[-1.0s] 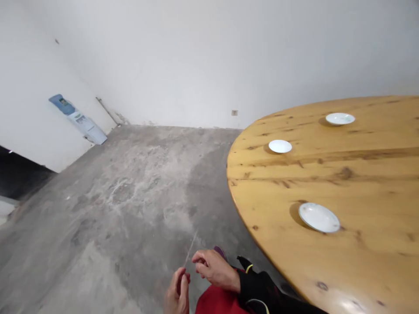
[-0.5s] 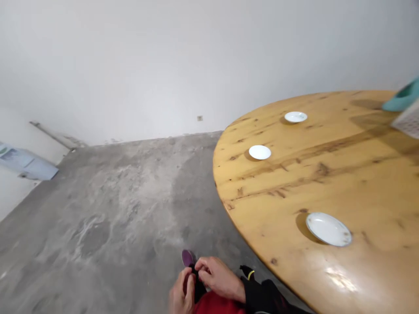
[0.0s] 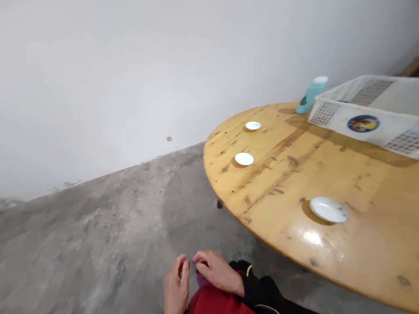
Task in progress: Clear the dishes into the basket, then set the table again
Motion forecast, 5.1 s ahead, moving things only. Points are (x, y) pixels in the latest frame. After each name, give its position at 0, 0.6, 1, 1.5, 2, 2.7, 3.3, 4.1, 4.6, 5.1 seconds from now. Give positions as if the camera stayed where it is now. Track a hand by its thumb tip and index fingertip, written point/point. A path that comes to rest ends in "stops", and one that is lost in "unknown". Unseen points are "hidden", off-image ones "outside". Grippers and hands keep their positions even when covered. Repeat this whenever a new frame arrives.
small white dish: (253, 126) (253, 126) (253, 126) (253, 126) (257, 127) (249, 149) (246, 165) (246, 165) (234, 168) (228, 180)
left hand: (186, 262)/(189, 258) (191, 197)/(195, 201) (202, 164)/(205, 168) (230, 129)/(229, 132) (249, 121)/(246, 124) (244, 134)/(240, 136) (242, 149)/(245, 150) (245, 149)/(243, 151) (236, 153)/(233, 156) (230, 165)/(228, 168)
right hand: (199, 267)/(192, 268) (196, 203)/(192, 205) (205, 175)/(202, 177) (221, 158)/(220, 165) (220, 157)/(219, 168) (241, 149)/(240, 158) (248, 157)/(252, 163) (248, 157)/(250, 163) (237, 162)/(234, 164) (231, 176)/(228, 180)

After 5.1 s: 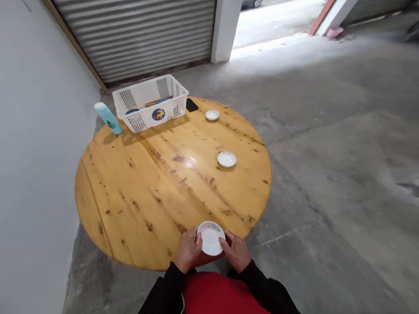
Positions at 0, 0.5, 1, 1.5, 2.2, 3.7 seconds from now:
small white dish: (211, 238) (322, 264) (300, 203) (253, 158) (235, 155) (261, 159)
left hand: (199, 234)/(201, 238) (282, 253)/(283, 258) (276, 206)/(278, 211) (239, 167)/(241, 169) (228, 163)/(225, 164) (247, 169)/(250, 171)
right hand: (225, 239)/(223, 243) (314, 259)/(303, 261) (300, 205)/(292, 208) unknown

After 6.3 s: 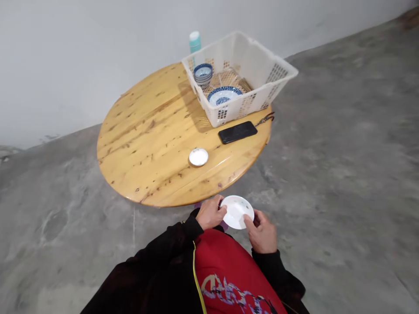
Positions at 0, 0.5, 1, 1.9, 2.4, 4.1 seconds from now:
small white dish: (236, 212) (218, 176) (203, 156) (197, 156) (198, 158) (321, 95)
left hand: (226, 206)/(227, 205) (208, 174)/(209, 177) (193, 156)/(196, 156) (188, 156)/(190, 154) (191, 158)/(193, 156) unknown
right hand: (247, 214)/(247, 210) (225, 177)/(226, 176) (209, 156)/(211, 156) (206, 156)/(206, 155) (204, 159)/(204, 159) (326, 90)/(308, 101)

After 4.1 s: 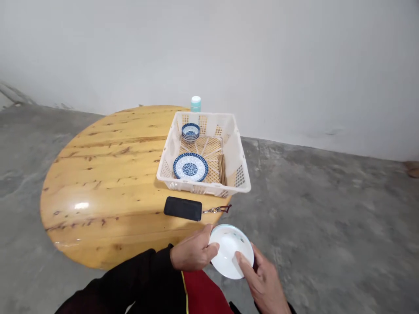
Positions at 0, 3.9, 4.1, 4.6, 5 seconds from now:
small white dish: (230, 251) (215, 141) stops
right hand: (235, 250)/(231, 240) (255, 238)/(254, 232) (260, 245)/(258, 242) (275, 287)/(268, 282) (254, 296)/(249, 289)

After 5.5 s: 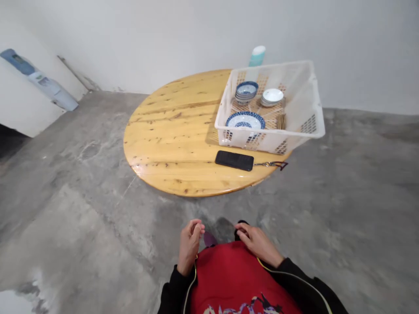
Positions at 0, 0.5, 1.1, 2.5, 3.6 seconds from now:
left hand: (201, 223)/(203, 224) (203, 193)/(205, 196) (205, 168)/(204, 173) (200, 164)/(201, 168) (222, 115)/(225, 109)
right hand: (238, 231)/(234, 231) (228, 200)/(224, 201) (223, 177)/(219, 180) stops

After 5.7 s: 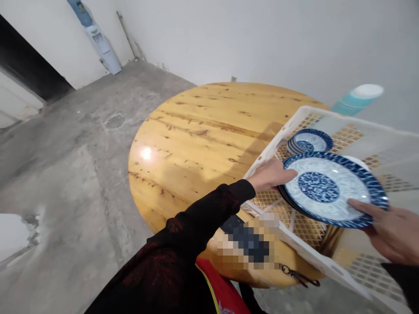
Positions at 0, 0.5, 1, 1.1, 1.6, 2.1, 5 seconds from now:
large blue and white patterned plate: (324, 188) (248, 212) (187, 233) (168, 235) (114, 231) (123, 197) (200, 131)

